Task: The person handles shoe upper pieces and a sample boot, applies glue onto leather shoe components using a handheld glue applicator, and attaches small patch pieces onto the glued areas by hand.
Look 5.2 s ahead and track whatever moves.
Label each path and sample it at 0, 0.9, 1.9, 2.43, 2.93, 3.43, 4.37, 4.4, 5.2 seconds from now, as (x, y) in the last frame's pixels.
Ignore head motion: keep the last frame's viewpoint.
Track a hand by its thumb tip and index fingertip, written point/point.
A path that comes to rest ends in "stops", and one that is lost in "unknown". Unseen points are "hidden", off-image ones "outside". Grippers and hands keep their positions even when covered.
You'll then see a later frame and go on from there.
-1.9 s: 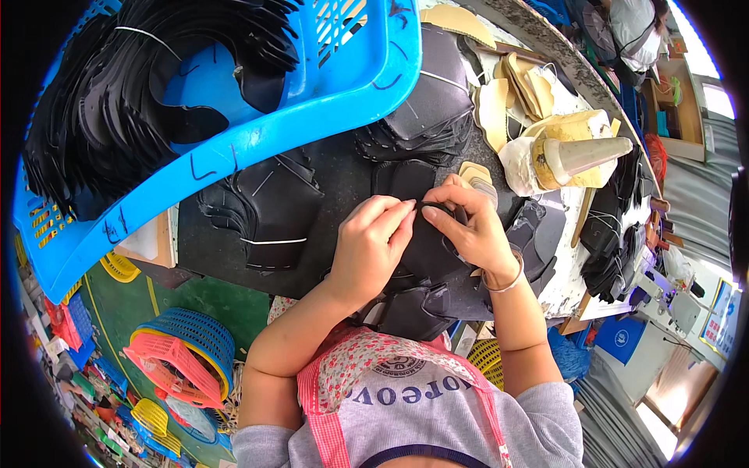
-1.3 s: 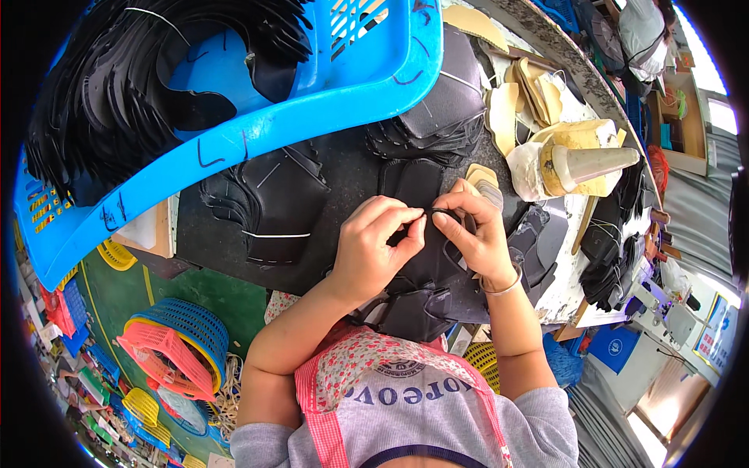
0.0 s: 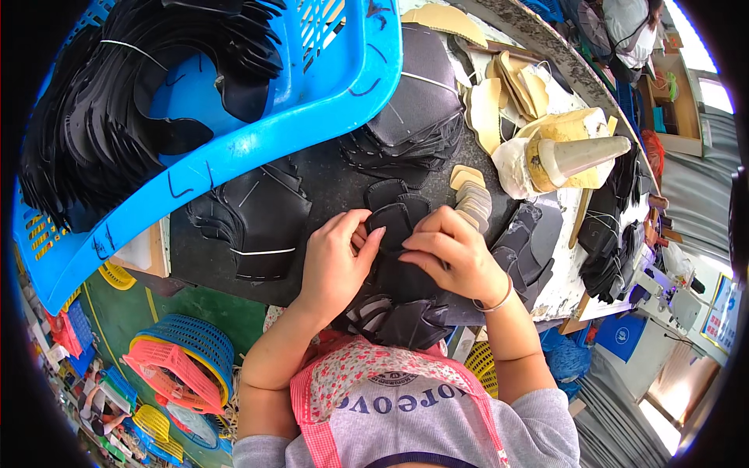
beige cone-shaped glue pot cover: (573, 158) (573, 158) (573, 158) (573, 158) (573, 158) (573, 158) (573, 158) (574, 153) (568, 236)
small grey patch: hidden (447, 199) (403, 215) (394, 213) (510, 210) (498, 242) hidden hidden hidden
black leather shoe piece: (396, 228) (419, 222) (412, 233) (402, 230) (478, 240) (471, 278) (505, 284) stops
black leather shoe piece: hidden hidden hidden hidden (405, 327) (366, 317) (409, 339) (410, 339) (404, 330)
left hand: (382, 231)/(370, 219) (385, 256)/(380, 245) (378, 263)/(388, 245) (376, 259)/(379, 247) (387, 307)/(368, 259) (333, 305)/(324, 292) (403, 302)/(405, 292) (404, 300)/(407, 289) (393, 291)/(392, 285)
right hand: (408, 259)/(410, 242) (450, 215)/(463, 205) (416, 214)/(425, 210) (409, 214)/(429, 205) (518, 219)/(529, 221) (496, 254)/(514, 239) (575, 158)/(603, 155) (576, 141)/(604, 138) (575, 229)/(605, 235)

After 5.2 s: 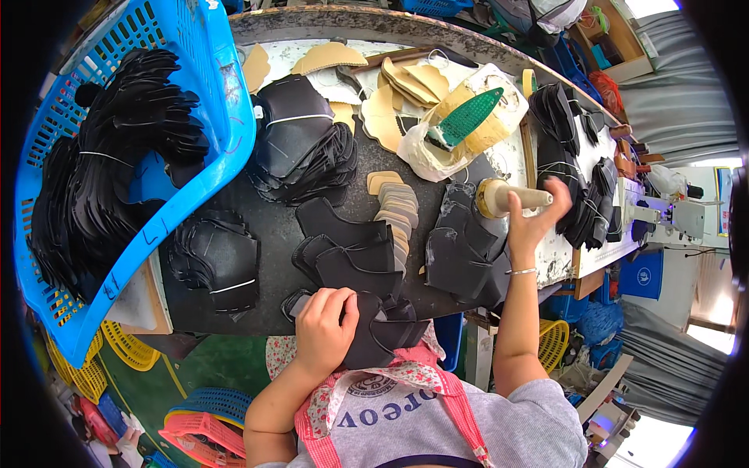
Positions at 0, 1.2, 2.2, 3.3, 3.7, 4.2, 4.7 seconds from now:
green glue brush: (466, 118) (435, 292) (477, 126) stops
black leather shoe piece: (369, 331) (363, 331) (370, 324) (414, 333) (467, 254) stops
black leather shoe piece: (351, 273) (351, 273) (351, 273) (351, 273) (351, 273) (342, 289) (340, 291)
left hand: (351, 300)/(348, 295) (349, 306)/(350, 284) (357, 295)/(356, 279) (403, 313)/(404, 296) (332, 283)/(315, 275) (327, 273)/(318, 263) (333, 278)/(320, 263)
right hand: (517, 189)/(551, 181) (397, 317)/(412, 283) (468, 122)/(486, 120) (421, 316)/(440, 264) (489, 232)/(503, 207) (359, 278)/(335, 260) (356, 279)/(332, 253)

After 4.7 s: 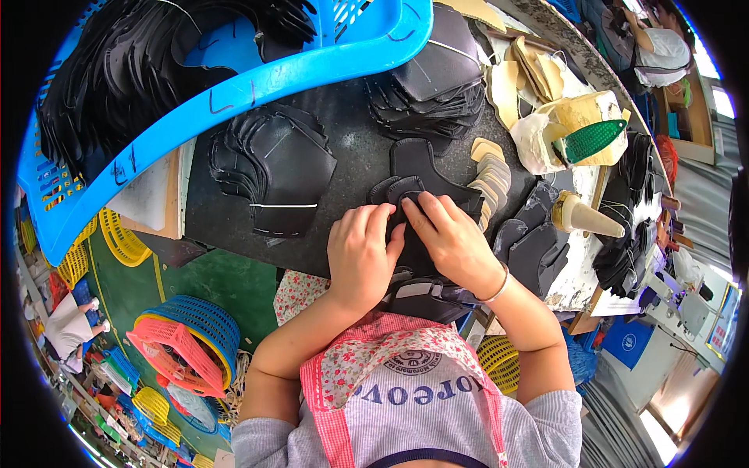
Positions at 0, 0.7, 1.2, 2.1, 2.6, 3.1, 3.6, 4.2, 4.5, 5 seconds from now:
green glue brush: (590, 140) (590, 140) (590, 140) (590, 140) (590, 140) (590, 140) (588, 140) (464, 206) (451, 208) (440, 223)
black leather shoe piece: (412, 248) (413, 241) (426, 241) (427, 255) stops
black leather shoe piece: (406, 190) (406, 190) (421, 189) (429, 198) (432, 207) (424, 208) (429, 205) (414, 198) stops
left hand: (396, 229)/(391, 209) (391, 214)/(381, 195) (396, 198)/(390, 193) (401, 199)/(396, 189) (417, 207)/(416, 199) (414, 206)/(414, 205) (406, 204)/(398, 178) (415, 243)/(408, 215) (412, 244)/(405, 218) (411, 248)/(403, 230)
right hand: (423, 239)/(410, 203) (419, 215)/(425, 190) (430, 202)/(436, 178) (444, 191)/(445, 176) (443, 193)/(431, 197) (433, 208)/(436, 203) (586, 133)/(604, 143) (442, 213)/(463, 191) (429, 213)/(453, 192) (419, 228)/(441, 208)

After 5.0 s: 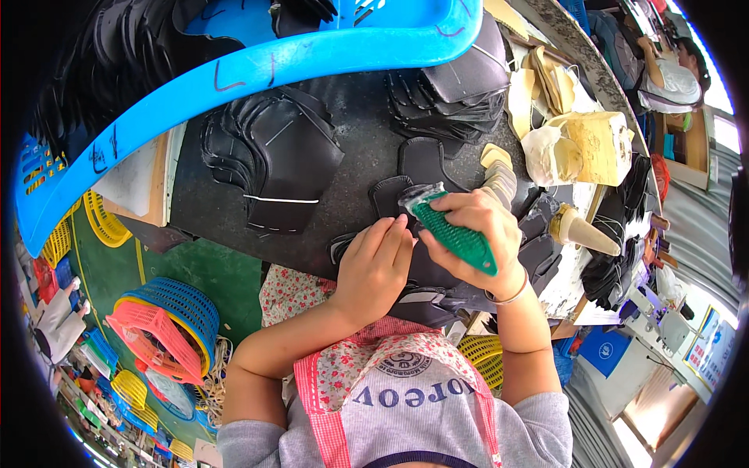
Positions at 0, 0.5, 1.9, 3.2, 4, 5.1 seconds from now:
green glue brush: (451, 232) (500, 190) (466, 177) (451, 228) (579, 216) (585, 201)
left hand: (411, 250)/(404, 231) (403, 204)/(397, 194) (395, 196)/(391, 190) (411, 240)/(409, 215) (411, 204)/(402, 193) (410, 208)/(406, 197)
right hand: (425, 232)/(452, 215) (450, 208)/(454, 192) (425, 209)/(424, 195) (423, 226)/(450, 219) (579, 200)/(578, 201) (577, 194)/(578, 199)

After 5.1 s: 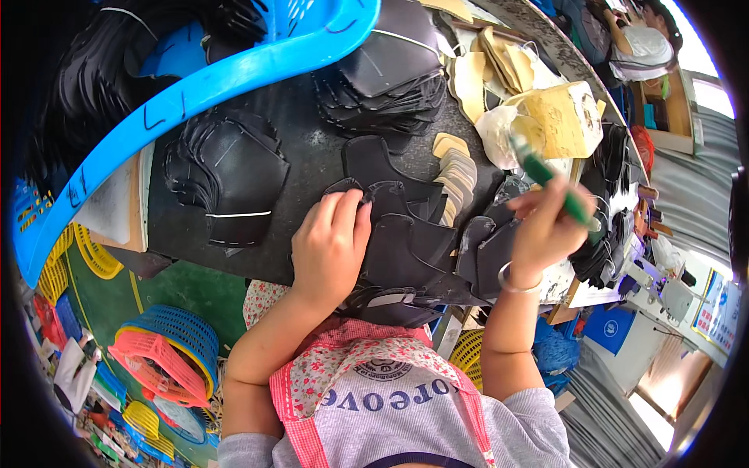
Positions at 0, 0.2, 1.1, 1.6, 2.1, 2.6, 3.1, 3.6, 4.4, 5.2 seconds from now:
green glue brush: (548, 178) (561, 147) (561, 141) stops
black leather shoe piece: (392, 201) (392, 201) (396, 201) (406, 210) (404, 212) (387, 207) (387, 207) (382, 208) (370, 207) (381, 219)
black leather shoe piece: (348, 190) (350, 211) (350, 211) (350, 211) (350, 211) (347, 201) (341, 202) (332, 198) (370, 185) (379, 203)
left hand: (366, 208)/(361, 198) (391, 262)/(383, 251) (379, 308)/(379, 275) (378, 306)/(376, 274) (378, 312)/(372, 279) (348, 205)/(331, 173) (373, 279)/(350, 226) (377, 259)/(368, 205) (367, 237)/(350, 164) (358, 217)/(357, 207)
right hand: (539, 172)/(543, 178) (562, 129)/(563, 145) (402, 248)/(429, 218) (408, 253)/(429, 240) (410, 252)/(425, 235) (403, 252)/(411, 235) (418, 211)/(426, 201) (412, 193)/(419, 191) (392, 196)/(402, 185) (397, 209)/(398, 200)

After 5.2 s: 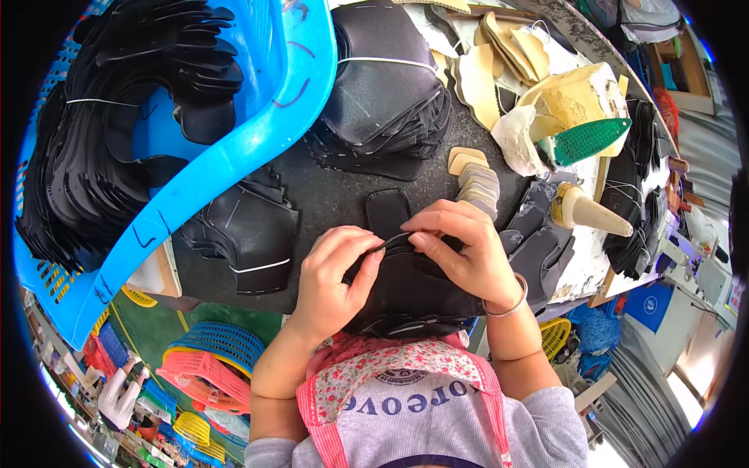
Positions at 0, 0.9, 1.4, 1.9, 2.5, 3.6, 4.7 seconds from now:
black leather shoe piece: (400, 248) (397, 248) (397, 248) (397, 248) (390, 241) (379, 236) (375, 237)
black leather shoe piece: (394, 239) (392, 230) (387, 240) (391, 238) (377, 227) (380, 219) (380, 220)
left hand: (376, 251)/(374, 241) (373, 241)/(369, 233) (377, 243)/(370, 232) (377, 241)/(371, 231) (367, 209)/(359, 210) (364, 204)/(357, 198) (368, 207)/(364, 193)
right hand: (415, 240)/(415, 231) (400, 233)/(403, 194) (397, 238)/(400, 198) (405, 231)/(406, 202) (404, 230)/(390, 224) (396, 223)/(390, 217) (395, 225)/(394, 217)

